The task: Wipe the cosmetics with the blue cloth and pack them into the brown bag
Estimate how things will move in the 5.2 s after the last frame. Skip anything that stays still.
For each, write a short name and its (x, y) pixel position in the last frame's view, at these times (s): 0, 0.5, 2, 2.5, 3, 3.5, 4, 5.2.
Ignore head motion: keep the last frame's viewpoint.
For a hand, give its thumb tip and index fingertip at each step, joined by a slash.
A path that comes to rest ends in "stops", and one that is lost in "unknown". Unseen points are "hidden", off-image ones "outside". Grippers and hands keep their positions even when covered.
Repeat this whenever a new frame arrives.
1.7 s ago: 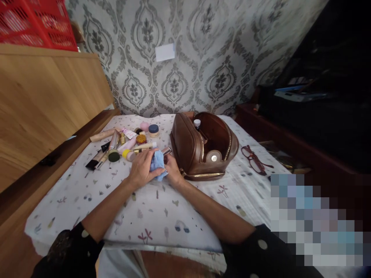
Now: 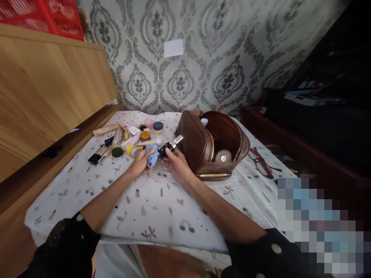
blue cloth: (152, 155) (155, 159) (147, 154) (143, 158) (145, 158) (146, 158) (142, 155) (144, 155)
dark bottle with silver cap: (170, 146) (169, 147) (159, 162) (156, 161) (157, 160) (156, 158) (155, 156) (155, 155)
left hand: (155, 148)/(153, 158) (158, 152)/(156, 158) (151, 146)/(152, 147) (153, 150)/(150, 145) (157, 155)/(153, 142) (158, 155)/(152, 144) (153, 151)/(148, 140) (155, 151)/(149, 138)
right hand: (165, 149)/(166, 147) (164, 150)/(164, 150) (154, 161)/(153, 161) (154, 158)/(154, 165) (149, 166)/(153, 166) (148, 167)/(152, 159) (156, 154)/(152, 161) (152, 164)/(159, 158)

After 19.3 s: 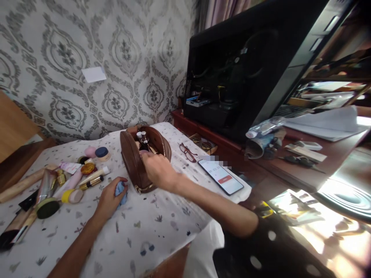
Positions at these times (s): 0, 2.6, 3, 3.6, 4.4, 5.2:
blue cloth: (121, 192) (120, 190) (102, 185) (77, 178) hidden (110, 196)
left hand: (127, 185)/(127, 183) (123, 187)/(126, 184) (109, 187)/(113, 183) (77, 171)/(74, 169) unknown

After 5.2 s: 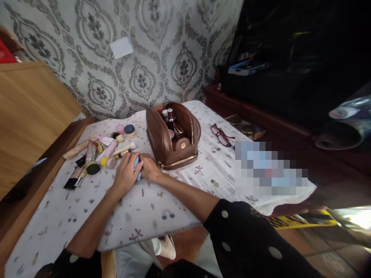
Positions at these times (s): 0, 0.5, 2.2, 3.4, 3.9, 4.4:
blue cloth: (137, 168) (130, 167) hidden (122, 158) (124, 162) (124, 163)
small red jar with gold lid: hidden (136, 165) (131, 164) (131, 165) (133, 157) (138, 158)
left hand: (139, 159)/(139, 153) (133, 155)/(131, 158) unknown
right hand: (138, 168)/(134, 160) (134, 172)/(131, 159) (126, 172)/(129, 156) (126, 167)/(133, 160) (130, 164)/(137, 153) (132, 165)/(136, 153)

